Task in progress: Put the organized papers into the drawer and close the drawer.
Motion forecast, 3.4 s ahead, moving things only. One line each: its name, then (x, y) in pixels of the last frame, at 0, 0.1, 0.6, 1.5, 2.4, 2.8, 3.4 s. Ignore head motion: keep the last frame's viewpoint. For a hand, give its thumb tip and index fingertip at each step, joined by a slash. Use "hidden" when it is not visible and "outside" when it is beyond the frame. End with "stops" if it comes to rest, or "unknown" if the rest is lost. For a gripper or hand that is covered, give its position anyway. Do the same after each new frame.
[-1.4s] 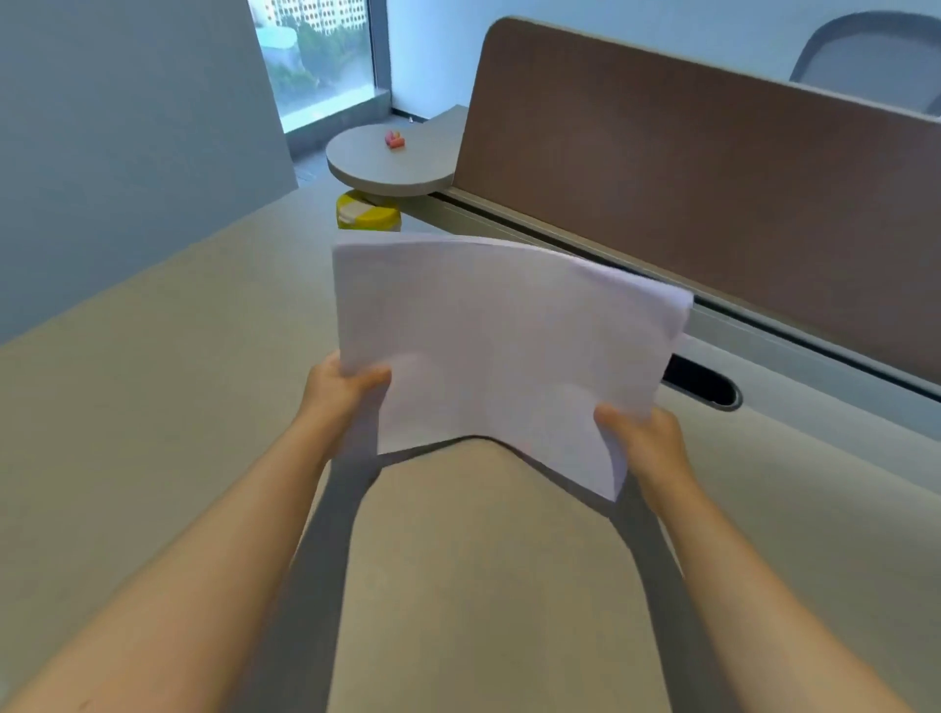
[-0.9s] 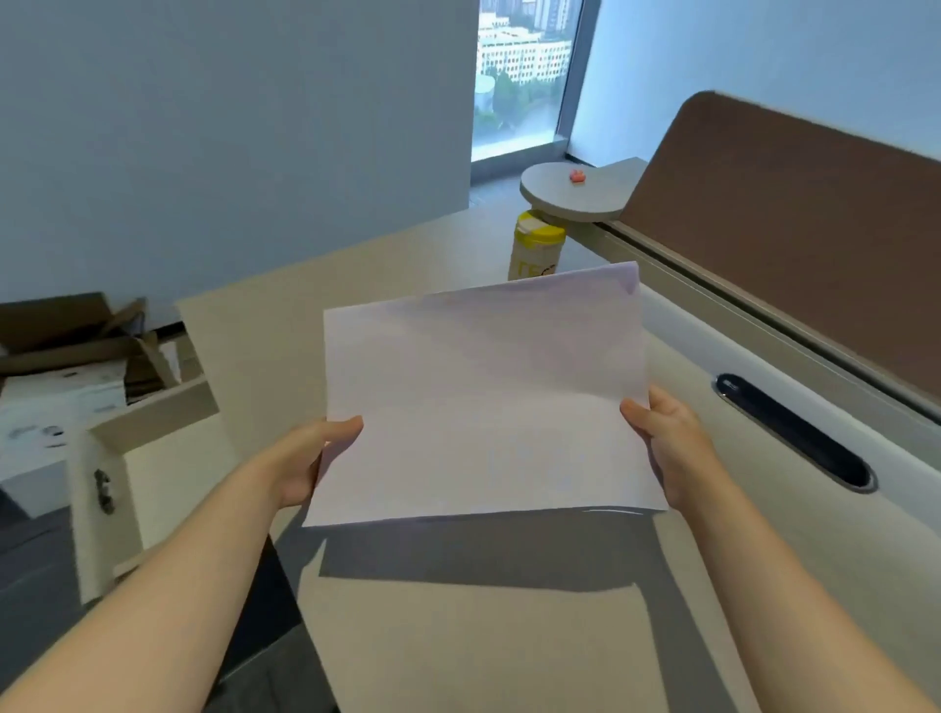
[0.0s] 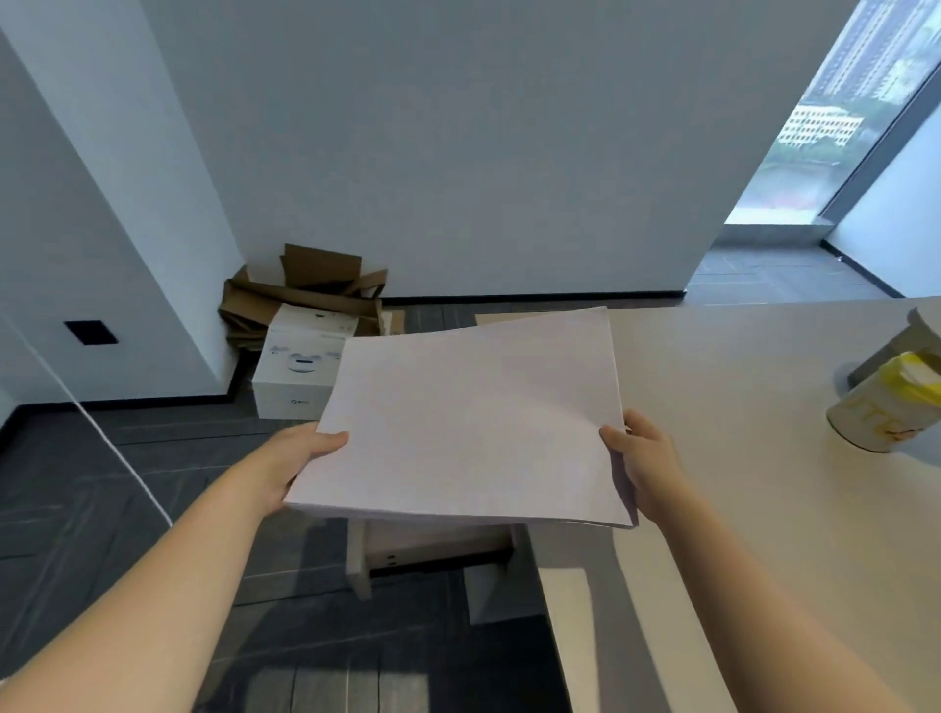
stack of white papers: (473, 422) (448, 406) (327, 399) (442, 443) (450, 472) (450, 472) hidden
light wooden drawer: (434, 537) (434, 537) (434, 537) (434, 537) (426, 459) (442, 460) (487, 452)
left hand: (352, 439)/(357, 436) (335, 440)/(341, 442) (242, 430)/(240, 414) (414, 465)/(411, 452) (386, 488)/(353, 476) (392, 486)/(396, 493) (483, 481)/(489, 480)
right hand: (603, 436)/(588, 430) (574, 424)/(560, 417) (512, 420)/(521, 407) (521, 434)/(525, 406) (524, 443)/(527, 416) stops

